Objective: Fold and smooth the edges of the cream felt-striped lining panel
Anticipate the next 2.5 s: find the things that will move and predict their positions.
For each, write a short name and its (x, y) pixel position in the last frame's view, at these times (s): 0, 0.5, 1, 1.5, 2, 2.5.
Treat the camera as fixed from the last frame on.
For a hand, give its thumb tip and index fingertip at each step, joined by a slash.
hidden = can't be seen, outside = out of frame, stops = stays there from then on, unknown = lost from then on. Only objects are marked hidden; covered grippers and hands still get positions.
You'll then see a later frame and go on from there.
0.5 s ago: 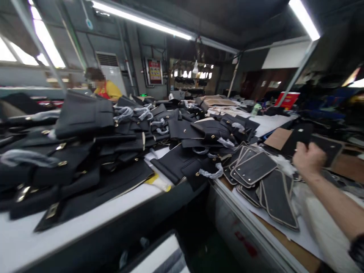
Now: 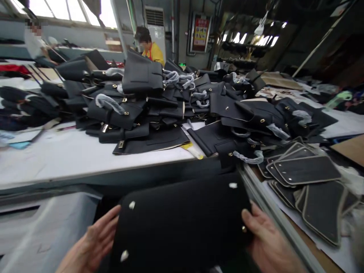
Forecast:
black bag with cream felt-striped lining panel: hidden (161, 202) (163, 192) stops
black studded base panel: (182, 225) (162, 234) (163, 222) (167, 221) stops
left hand: (95, 220)/(113, 208) (110, 230)/(113, 226) (120, 215)/(119, 214) (118, 212)/(119, 211) (115, 210)/(117, 210) (115, 212)/(116, 213)
right hand: (244, 208)/(233, 194) (206, 202)/(204, 198) (203, 193)/(204, 186) (204, 196)/(206, 190) (209, 195)/(210, 188) (209, 197)/(210, 191)

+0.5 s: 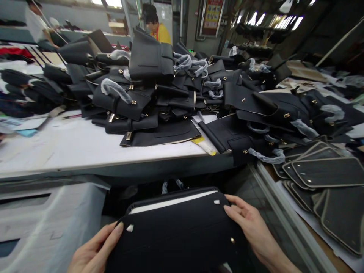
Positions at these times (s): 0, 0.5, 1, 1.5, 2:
black bag with cream felt-striped lining panel: (173, 200) (175, 190) stops
black studded base panel: (176, 237) (176, 222) (180, 221) stops
left hand: (121, 229)/(123, 222) (131, 213)/(129, 209) (129, 209)/(129, 207) (126, 208)/(128, 206) (126, 210)/(126, 208)
right hand: (226, 205)/(220, 199) (220, 194)/(218, 185) (220, 197)/(219, 188) (226, 196)/(224, 188) (226, 198)/(224, 190)

